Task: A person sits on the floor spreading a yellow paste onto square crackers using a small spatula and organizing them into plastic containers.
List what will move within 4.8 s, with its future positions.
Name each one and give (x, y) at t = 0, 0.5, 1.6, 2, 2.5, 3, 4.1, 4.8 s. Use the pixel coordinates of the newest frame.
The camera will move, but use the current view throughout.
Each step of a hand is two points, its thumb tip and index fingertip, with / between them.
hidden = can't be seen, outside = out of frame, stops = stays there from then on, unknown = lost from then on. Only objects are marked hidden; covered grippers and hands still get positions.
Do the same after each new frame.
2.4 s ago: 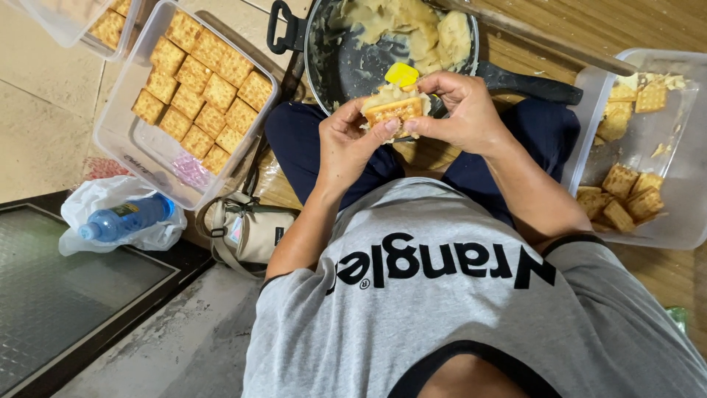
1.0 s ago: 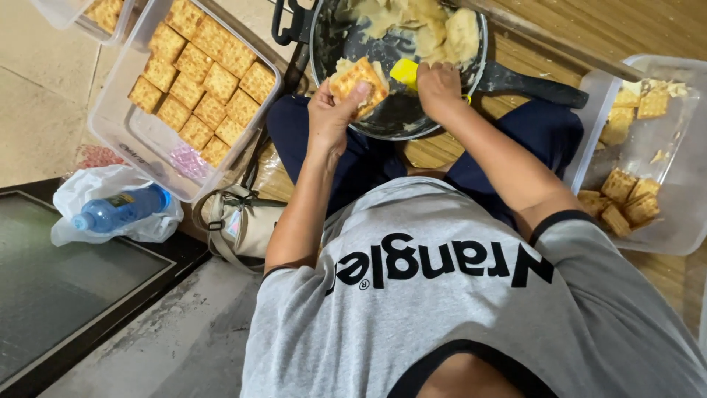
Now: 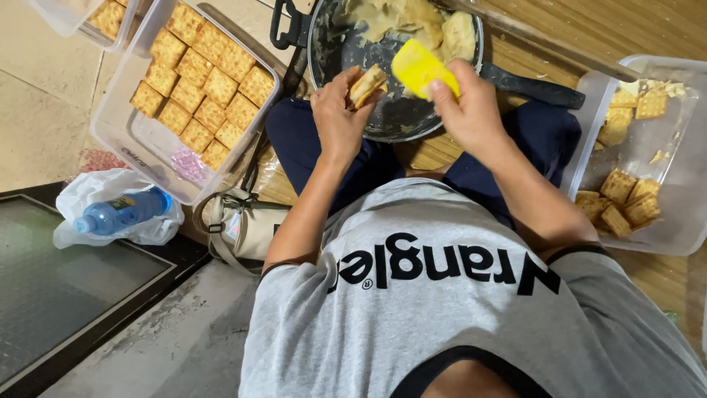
yellow spatula: (431, 75) (401, 95) (436, 82) (422, 90) (423, 93) (427, 90) (471, 93) (472, 94)
cracker sandwich filled with paste: (367, 86) (364, 99) (385, 96) (381, 96) (381, 100) (388, 102) (374, 93) (389, 101)
left hand: (380, 98)/(358, 72) (373, 111)/(369, 78) (400, 101)/(385, 81) (396, 108)/(381, 83) (393, 111)/(386, 87) (409, 112)/(385, 92) (382, 95)/(375, 83) (394, 102)/(391, 92)
right hand: (438, 87)/(440, 83) (407, 105)/(418, 99) (439, 93)/(446, 94) (425, 100)/(435, 99) (426, 105)/(438, 102) (432, 101)/(444, 102) (475, 99)/(481, 101) (474, 103)/(485, 106)

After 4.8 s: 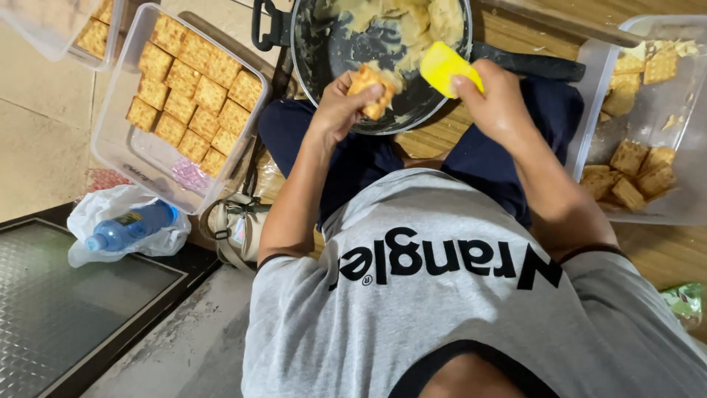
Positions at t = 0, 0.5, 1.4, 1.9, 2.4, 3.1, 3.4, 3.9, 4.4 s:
yellow spatula: (456, 75) (418, 82) (440, 69) (481, 80) (404, 95) (465, 72) (492, 86) (411, 85) (442, 67)
left hand: (377, 91)/(374, 80) (388, 99)/(376, 74) (393, 107)/(383, 80) (385, 100)/(371, 82) (385, 108)/(375, 83) (385, 88)/(370, 72) (380, 95)/(360, 66) (386, 97)/(376, 72) (391, 101)/(382, 75)
right hand: (460, 84)/(473, 86) (424, 92)/(438, 93) (450, 79)/(462, 80) (489, 86)/(502, 86) (410, 101)/(427, 103) (469, 79)/(480, 84) (497, 92)/(507, 91) (415, 92)/(429, 92) (450, 76)/(460, 80)

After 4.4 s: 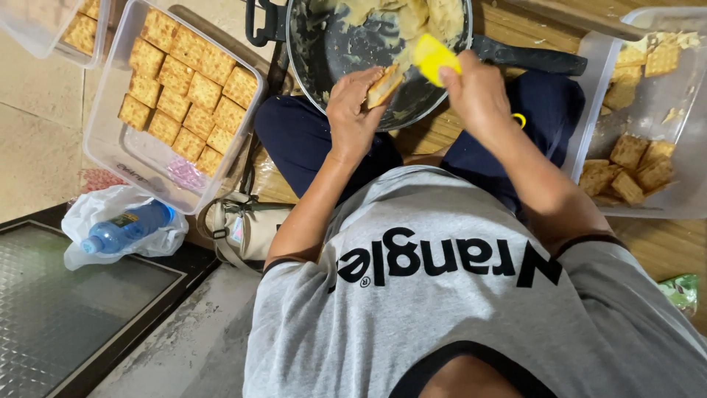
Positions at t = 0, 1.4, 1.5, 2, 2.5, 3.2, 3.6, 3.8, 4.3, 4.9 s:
yellow spatula: (442, 64) (459, 56) (469, 59) (458, 67) (436, 69) (490, 69) (410, 88) (444, 63) (483, 79) (418, 85)
cracker sandwich filled with paste: (383, 86) (384, 80) (368, 71) (388, 77) (392, 81) (380, 81) (378, 92) (393, 89) (375, 85) (380, 94)
left hand: (389, 100)/(381, 73) (396, 87)/(380, 70) (382, 77)/(365, 68) (396, 88)/(384, 65) (401, 92)/(390, 66) (392, 93)/(375, 66) (394, 100)/(385, 69) (403, 96)/(391, 77) (384, 97)/(363, 66) (389, 105)/(382, 78)
right hand: (450, 73)/(460, 77) (460, 64)/(466, 73) (473, 66)/(475, 76) (463, 76)/(474, 83) (443, 77)/(457, 81) (495, 76)/(512, 78) (421, 93)/(437, 92) (449, 73)/(468, 75) (487, 85)/(500, 87) (422, 92)/(434, 93)

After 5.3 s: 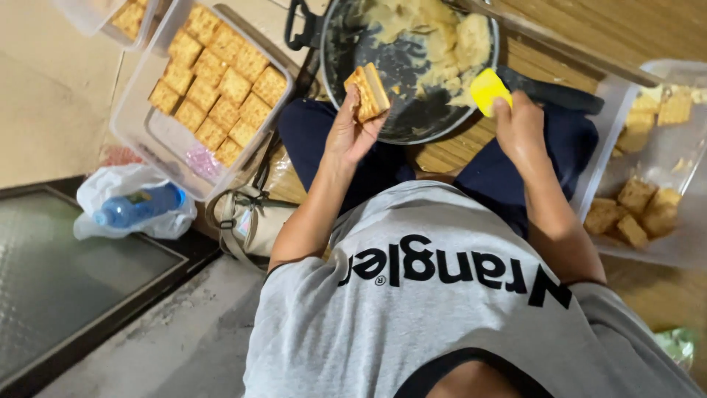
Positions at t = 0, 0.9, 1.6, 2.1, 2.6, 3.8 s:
yellow spatula: (494, 96) (448, 104) (426, 100) (428, 91) (478, 98) (463, 112)
cracker sandwich filled with paste: (367, 93) (177, 104) (223, 156) (234, 155) (221, 161) (221, 161)
left hand: (353, 93)/(367, 81) (167, 108)/(175, 111) (221, 155)/(215, 159) (222, 148)/(224, 153) (345, 14)/outside (646, 236)/(659, 225)
right hand: (500, 104)/(509, 111) (456, 108)/(465, 113) (432, 103)/(444, 105) (435, 94)/(446, 98) (485, 108)/(483, 107) (465, 131)/(458, 112)

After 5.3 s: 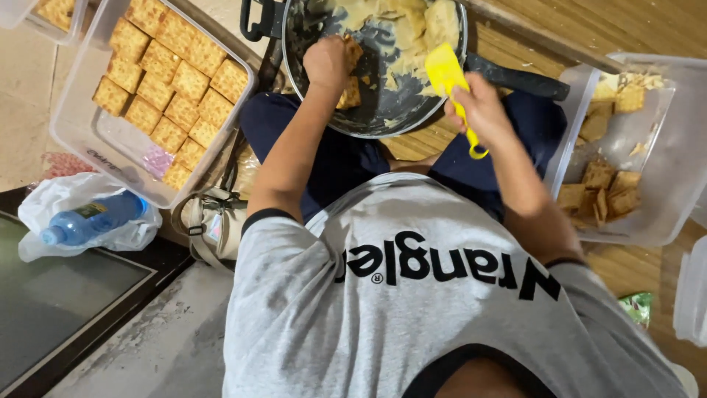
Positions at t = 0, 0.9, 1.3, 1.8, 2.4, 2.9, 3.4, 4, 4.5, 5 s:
yellow spatula: (453, 86) (452, 46) (433, 59) (425, 74) (427, 57) (408, 60) (429, 80) (382, 66) (404, 62) (424, 95)
single square cracker: hidden (358, 86) (353, 82) (337, 82) (324, 67) (374, 72) (371, 79) (340, 33) (277, 42) (257, 66)
left hand: (337, 52)/(335, 54) (356, 88)/(353, 88) (346, 89)/(338, 68) (324, 81)/(327, 78) (312, 73)/(317, 64) (344, 61)/(364, 53) (346, 74)/(369, 68) (320, 52)/(331, 33) (257, 47)/(273, 25) (235, 84)/(244, 71)
right hand: (456, 92)/(453, 87) (448, 52)/(441, 53) (437, 58)/(433, 48) (424, 72)/(425, 71) (428, 63)/(429, 72) (421, 81)/(414, 53) (444, 91)/(442, 81) (401, 94)/(393, 64) (423, 83)/(415, 57) (437, 87)/(447, 82)

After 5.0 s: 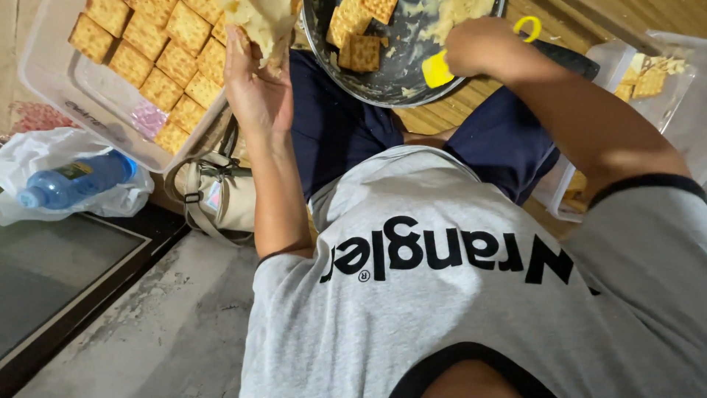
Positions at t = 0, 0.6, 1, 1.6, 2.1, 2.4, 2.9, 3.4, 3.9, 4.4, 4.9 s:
yellow spatula: (444, 66) (386, 86) (362, 70) (358, 54) (396, 39) (429, 43) (427, 22) (416, 30) (405, 49) (425, 47) (408, 44)
single square cracker: (261, 17) (219, 35) (219, 34) (228, 35) (344, 32) (362, 42) outside outside outside outside outside
left hand: (233, 38)/(244, 22) (201, 59)/(214, 49) (205, 59)/(215, 44) (204, 53)/(213, 46) (316, 44)/(336, 28) (329, 54)/(349, 29) (296, 5)/outside (304, 10)/outside (326, 16)/(339, 0) (308, 10)/outside (322, 22)/outside
right hand: (461, 58)/(471, 53) (399, 81)/(413, 90) (369, 67)/(391, 82) (360, 37)/(369, 59) (419, 38)/(410, 27) (447, 36)/(448, 33) (437, 51)/(448, 8) (436, 52)/(428, 28) (414, 52)/(421, 67) (438, 59)/(444, 61) (410, 56)/(419, 58)

